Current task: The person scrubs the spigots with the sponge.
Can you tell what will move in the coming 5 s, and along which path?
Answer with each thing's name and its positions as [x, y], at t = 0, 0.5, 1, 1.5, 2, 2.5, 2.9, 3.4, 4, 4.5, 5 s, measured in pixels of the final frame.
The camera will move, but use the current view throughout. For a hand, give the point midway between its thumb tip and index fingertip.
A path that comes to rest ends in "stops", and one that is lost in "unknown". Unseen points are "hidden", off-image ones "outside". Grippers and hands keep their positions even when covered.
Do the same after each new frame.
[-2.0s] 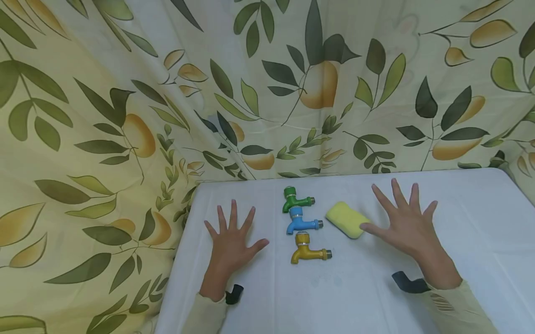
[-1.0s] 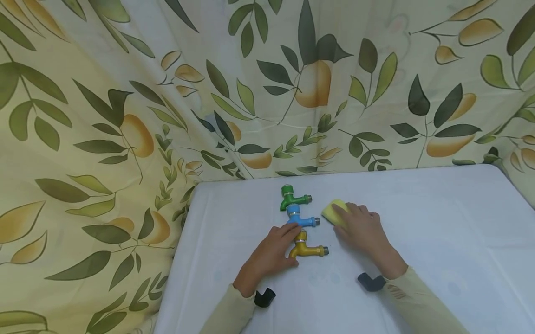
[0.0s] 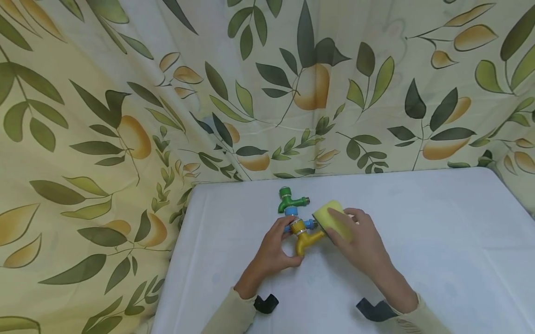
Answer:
yellow sponge: [333, 220] [326, 223] [326, 219] [318, 228] [316, 239] [322, 225] [320, 233] [333, 229] [318, 234] [327, 222] [329, 219]
yellow spigot: [304, 238] [306, 234] [308, 233] [306, 242] [301, 219] [303, 237] [307, 250] [305, 234] [309, 253] [308, 238] [309, 239]
left hand: [310, 237] [313, 233] [315, 231] [315, 230] [312, 229] [313, 232] [317, 235] [313, 233] [319, 235] stops
right hand: [337, 223] [332, 226] [328, 225] [321, 234] [322, 241] [326, 233] [326, 234] [340, 230] [327, 233] [330, 231] [332, 229]

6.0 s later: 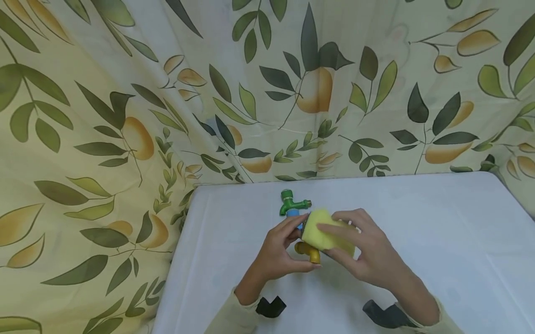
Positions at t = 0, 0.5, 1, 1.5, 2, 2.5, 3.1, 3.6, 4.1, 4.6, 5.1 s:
yellow sponge: [327, 233] [325, 237] [323, 250] [327, 232] [334, 224] [332, 227] [323, 235] [334, 223] [334, 224] [316, 242] [321, 241]
yellow spigot: [309, 250] [297, 241] [293, 244] [304, 243] [311, 238] [312, 239] [303, 249] [313, 238] [313, 237] [307, 213] [302, 220]
left hand: [323, 239] [323, 239] [324, 242] [320, 234] [321, 231] [312, 234] [309, 235] [311, 231] [310, 232] [309, 228] [305, 231]
right hand: [331, 244] [330, 246] [330, 248] [331, 238] [334, 230] [337, 228] [332, 231] [336, 226] [335, 228] [323, 242] [328, 239]

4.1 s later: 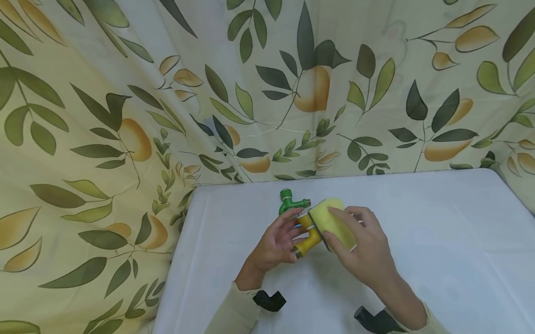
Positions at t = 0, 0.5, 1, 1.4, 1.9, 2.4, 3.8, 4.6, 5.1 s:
yellow sponge: [332, 224] [315, 242] [319, 241] [331, 228] [323, 237] [327, 226] [330, 228] [319, 234] [321, 235]
yellow spigot: [311, 237] [305, 213] [300, 220] [305, 234] [299, 241] [309, 246] [300, 221] [303, 211] [304, 214]
left hand: [309, 232] [308, 228] [304, 231] [304, 230] [307, 231] [312, 233] [297, 216] [300, 218] [303, 218]
right hand: [333, 228] [321, 242] [326, 239] [333, 233] [331, 234] [329, 228] [340, 224] [328, 236] [332, 234]

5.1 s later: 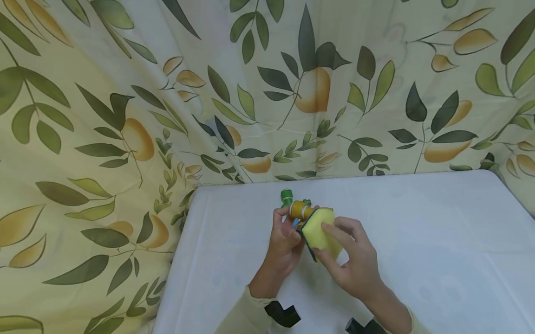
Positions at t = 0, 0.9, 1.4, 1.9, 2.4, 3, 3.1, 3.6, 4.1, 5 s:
yellow sponge: [321, 234] [331, 229] [328, 233] [334, 220] [337, 219] [333, 223] [332, 223] [332, 222] [329, 223] [326, 230]
yellow spigot: [304, 213] [302, 219] [302, 227] [312, 234] [311, 234] [311, 242] [313, 243] [310, 234] [304, 230] [297, 230]
left hand: [304, 218] [298, 214] [304, 215] [314, 225] [317, 232] [318, 224] [319, 227] [320, 228] [321, 225] [319, 223]
right hand: [332, 233] [340, 228] [336, 231] [337, 224] [341, 223] [337, 223] [336, 226] stops

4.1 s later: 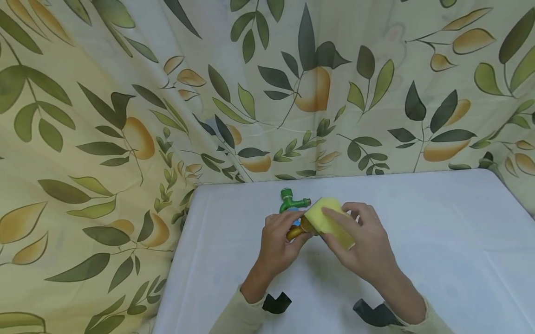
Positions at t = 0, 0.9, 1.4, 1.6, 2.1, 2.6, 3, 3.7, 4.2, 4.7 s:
yellow sponge: [329, 222] [326, 228] [338, 217] [338, 217] [331, 221] [329, 226] [340, 217] [333, 205] [330, 204] [337, 214]
left hand: [320, 224] [319, 221] [316, 219] [315, 218] [308, 216] [306, 215] [311, 221] [327, 242] [329, 244] [303, 218]
right hand: [330, 226] [334, 225] [342, 218] [339, 218] [337, 220] [339, 222] [341, 217] [335, 214] [333, 212] [346, 206]

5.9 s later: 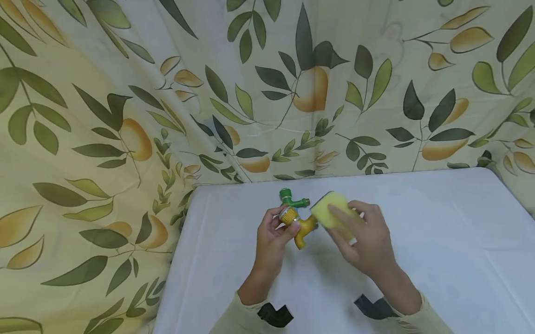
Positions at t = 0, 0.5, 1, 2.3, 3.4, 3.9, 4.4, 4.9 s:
yellow sponge: [334, 214] [344, 212] [352, 210] [361, 215] [360, 216] [357, 217] [334, 218] [334, 220]
yellow spigot: [300, 226] [300, 228] [300, 229] [306, 252] stops
blue spigot: [296, 220] [296, 220] [296, 220] [296, 220] [297, 222] [292, 220] [305, 227] [312, 238]
left hand: [305, 215] [307, 216] [307, 218] [313, 238] [300, 221] [297, 219] [311, 226] [322, 232]

